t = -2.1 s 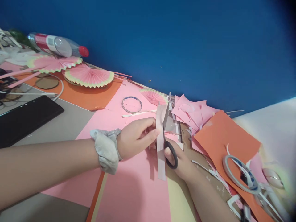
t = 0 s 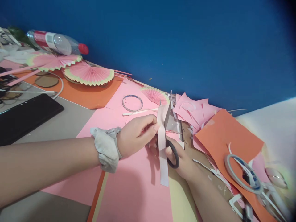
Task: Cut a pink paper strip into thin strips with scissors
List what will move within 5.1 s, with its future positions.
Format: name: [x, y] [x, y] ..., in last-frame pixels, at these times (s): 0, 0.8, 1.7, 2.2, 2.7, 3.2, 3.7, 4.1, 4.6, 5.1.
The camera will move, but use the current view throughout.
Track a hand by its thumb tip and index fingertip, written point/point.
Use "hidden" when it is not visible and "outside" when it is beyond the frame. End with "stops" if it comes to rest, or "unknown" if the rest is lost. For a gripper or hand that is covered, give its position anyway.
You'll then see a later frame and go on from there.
long pale pink paper strip: [162, 146] [158, 140] [160, 146] [161, 148] [161, 148] [161, 149] stops

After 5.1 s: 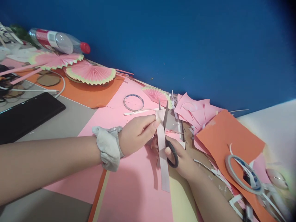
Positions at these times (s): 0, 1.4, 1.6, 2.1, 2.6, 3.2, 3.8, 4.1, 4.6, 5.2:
long pale pink paper strip: [162, 150] [162, 152] [162, 152] [163, 155] [162, 154] [164, 158] stops
right hand: [164, 147]/[153, 148] [165, 147]/[157, 150] [165, 146]/[156, 149] [165, 146]/[153, 147] [164, 147]/[156, 150] [165, 150]/[159, 152] [164, 148]/[158, 151] [164, 148]/[158, 152] [164, 147]/[156, 150] [164, 147]/[160, 151]

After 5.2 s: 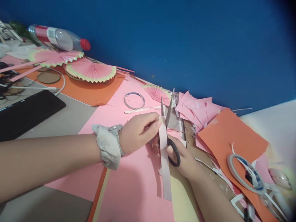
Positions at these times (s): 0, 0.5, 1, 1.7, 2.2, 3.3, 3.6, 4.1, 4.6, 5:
black-handled scissors: [167, 133] [167, 133] [167, 134] [167, 133] [167, 132] [167, 133] [167, 132] [167, 133] [167, 132] [182, 131]
left hand: [163, 120]/[154, 134] [164, 123]/[156, 134] [165, 124]/[155, 134] [163, 123]/[155, 134] [163, 124]/[157, 135] [163, 124]/[158, 135] [162, 124]/[157, 135] [162, 125]/[156, 135] [163, 125]/[155, 135] [164, 126]/[153, 135]
right hand: [165, 146]/[162, 150] [166, 146]/[160, 149] [167, 146]/[155, 147] [167, 146]/[160, 150] [166, 145]/[159, 148] [167, 144]/[155, 146] [167, 144]/[158, 147] stops

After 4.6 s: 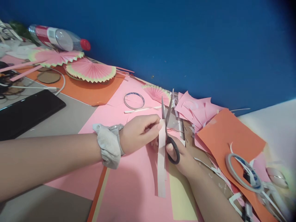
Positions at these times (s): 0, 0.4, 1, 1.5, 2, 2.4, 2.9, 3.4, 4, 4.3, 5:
black-handled scissors: [166, 131] [181, 130] [205, 129] [218, 127] [226, 133] [202, 129] [193, 133] [196, 133] [191, 134] [194, 134] [169, 133]
long pale pink paper strip: [161, 158] [159, 158] [156, 168] [151, 186] [160, 152] [162, 130] [156, 116] [159, 111] [156, 100] [162, 98] [146, 81]
thin pink paper offcut: hidden hidden [175, 140] [178, 136] [158, 165] stops
left hand: [163, 124]/[154, 135] [164, 126]/[153, 135] [164, 136]/[152, 140] [170, 165]/[157, 169] [161, 119]/[153, 130] [152, 102]/[149, 112] [145, 96]/[144, 106] [166, 126]/[164, 131] [162, 121]/[157, 130] [164, 127]/[161, 138] [158, 118]/[157, 126]

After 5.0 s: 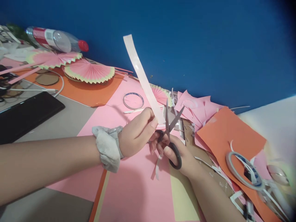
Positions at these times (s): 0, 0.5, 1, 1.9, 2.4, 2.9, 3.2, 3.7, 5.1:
black-handled scissors: [168, 133] [161, 134] [160, 133] [161, 132] [163, 133] [163, 133] [162, 133] [162, 132] [161, 130]
long pale pink paper strip: [144, 81] [151, 74] [151, 70] [151, 73] [150, 75] [150, 77] [148, 80] [148, 79] [152, 78]
left hand: [157, 118]/[156, 126] [157, 116]/[151, 129] [156, 115]/[150, 127] [156, 114]/[150, 126] [157, 116]/[150, 127] [158, 115]/[151, 127] [157, 115]/[150, 127] [157, 115]/[151, 127] [157, 116]/[153, 125]
right hand: [164, 148]/[155, 146] [151, 146]/[150, 145] [149, 146]/[147, 143] [152, 145]/[148, 144] [154, 145]/[150, 146] [156, 146]/[150, 147] [157, 146]/[151, 147] [157, 145]/[152, 147] [156, 141]/[152, 146]

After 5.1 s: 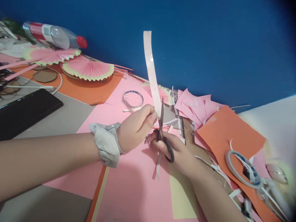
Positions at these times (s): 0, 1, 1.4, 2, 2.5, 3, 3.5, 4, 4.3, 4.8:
long pale pink paper strip: [152, 75] [151, 74] [150, 74] [149, 74] [150, 71] [149, 71] [149, 80] [146, 72] [145, 74] [150, 72]
left hand: [156, 114]/[152, 124] [155, 113]/[151, 123] [155, 112]/[151, 124] [155, 111]/[151, 122] [156, 112]/[151, 123] [155, 111]/[150, 122] [153, 109]/[148, 121] [154, 109]/[149, 121] [153, 108]/[148, 121] [152, 111]/[146, 123]
right hand: [155, 139]/[151, 145] [156, 140]/[156, 147] [155, 139]/[160, 148] [155, 138]/[157, 149] [154, 138]/[158, 148] [153, 139]/[155, 147] [151, 140]/[153, 146] [151, 140]/[155, 148] [151, 140]/[155, 148] [151, 142]/[152, 147]

